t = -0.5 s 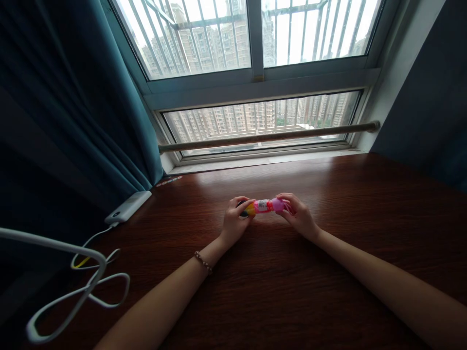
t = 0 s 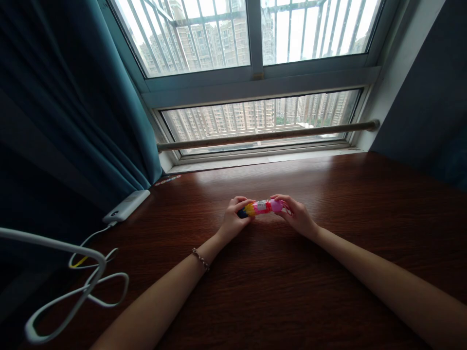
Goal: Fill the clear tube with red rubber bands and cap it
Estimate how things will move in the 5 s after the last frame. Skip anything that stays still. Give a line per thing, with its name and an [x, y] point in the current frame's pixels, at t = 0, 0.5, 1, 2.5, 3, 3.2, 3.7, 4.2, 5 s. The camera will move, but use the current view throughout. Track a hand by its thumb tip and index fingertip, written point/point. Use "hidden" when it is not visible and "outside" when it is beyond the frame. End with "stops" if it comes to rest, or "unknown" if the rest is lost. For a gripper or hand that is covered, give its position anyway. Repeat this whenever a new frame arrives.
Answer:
clear tube of colorful rubber bands: [255, 208] [257, 208] [256, 207] [257, 208] [267, 214] [283, 193] [317, 184] stops
pink cap with loop: [277, 206] [279, 204] [276, 202] [273, 197] [272, 196] [287, 178] [320, 167] stops
left hand: [253, 216]/[255, 203] [254, 215]/[257, 203] [252, 214]/[254, 201] [259, 218]/[259, 202] [263, 221]/[268, 206] [262, 220]/[265, 205] [263, 222]/[265, 212] [264, 225]/[267, 218] [281, 253]/[292, 247]
right hand: [277, 212]/[274, 200] [278, 210]/[279, 193] [277, 213]/[282, 190] [276, 212]/[279, 191] [266, 222]/[266, 208] [282, 199]/[284, 189] [315, 187]/[317, 180] unknown

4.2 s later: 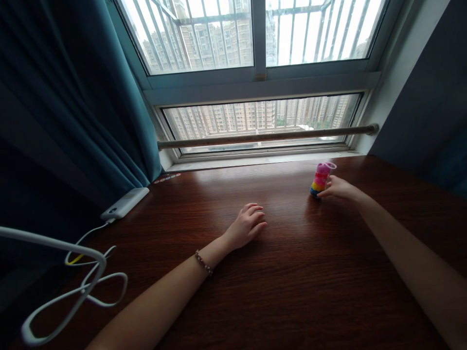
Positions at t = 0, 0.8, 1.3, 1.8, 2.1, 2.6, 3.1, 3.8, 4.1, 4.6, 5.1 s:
left hand: [265, 225]/[267, 218] [283, 253]/[293, 247] [283, 255]/[291, 244] stops

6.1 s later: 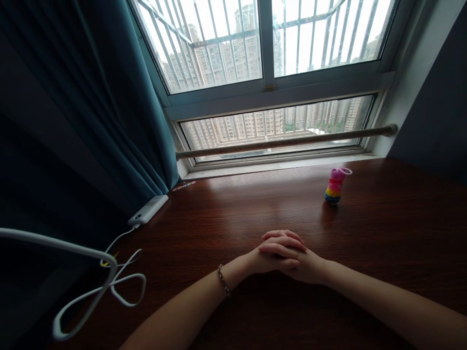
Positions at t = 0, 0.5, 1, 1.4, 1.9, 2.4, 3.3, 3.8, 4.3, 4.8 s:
clear tube of colorful rubber bands: [333, 191] [333, 191] [333, 191] [332, 190] [292, 207] [282, 228] [281, 227] [276, 222] stops
pink cap with loop: [337, 174] [337, 174] [337, 174] [336, 175] [314, 193] [299, 223] [301, 216] [299, 218] stops
left hand: [300, 268]/[307, 252] [299, 267]/[308, 250] [291, 243]/[292, 223] [287, 235]/[288, 240] [284, 237]/[288, 226] [281, 237]/[283, 221] [284, 237]/[281, 218] [275, 223]/[265, 207] [276, 223]/[269, 210] [276, 223]/[269, 212]
right hand: [276, 262]/[262, 251] [277, 264]/[262, 252] [296, 216]/[285, 202] [329, 181]/[334, 166] [308, 193]/[311, 187] [291, 217]/[299, 227] [297, 213]/[297, 213] [298, 213]/[296, 210] [295, 217]/[295, 210] [295, 213]/[294, 215]

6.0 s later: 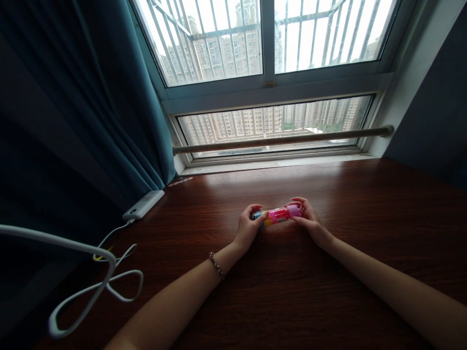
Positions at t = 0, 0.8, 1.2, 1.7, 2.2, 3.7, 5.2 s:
clear tube of colorful rubber bands: [271, 217] [266, 211] [266, 210] [261, 204] [221, 198] [205, 200] [209, 205]
small red rubber band: hidden [280, 216] [280, 216] [280, 216] [269, 211] hidden hidden
loose red rubber bands: hidden hidden hidden hidden [241, 210] [230, 214] hidden
left hand: [267, 213]/[263, 208] [259, 206]/[257, 205] [259, 207]/[256, 205] [254, 202]/[252, 201] [213, 196]/[214, 194] [194, 195]/[201, 194] [204, 195]/[210, 200]
right hand: [293, 213]/[293, 200] [295, 208]/[298, 203] [293, 218]/[290, 204] [300, 210]/[298, 193] [276, 215]/[273, 218] [213, 248]/[205, 243] [219, 224]/[217, 220]

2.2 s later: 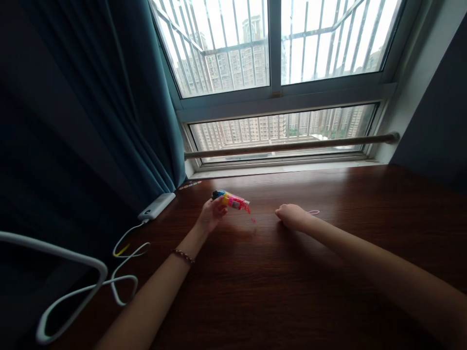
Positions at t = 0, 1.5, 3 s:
clear tube of colorful rubber bands: [231, 200] [216, 202] [220, 207]
loose red rubber bands: [250, 213] [239, 216] hidden
left hand: [223, 199]/[224, 197] [205, 197]/[211, 197] [216, 197]/[221, 202]
right hand: [283, 218]/[281, 222] [224, 248]/[216, 243] [229, 225]/[227, 222]

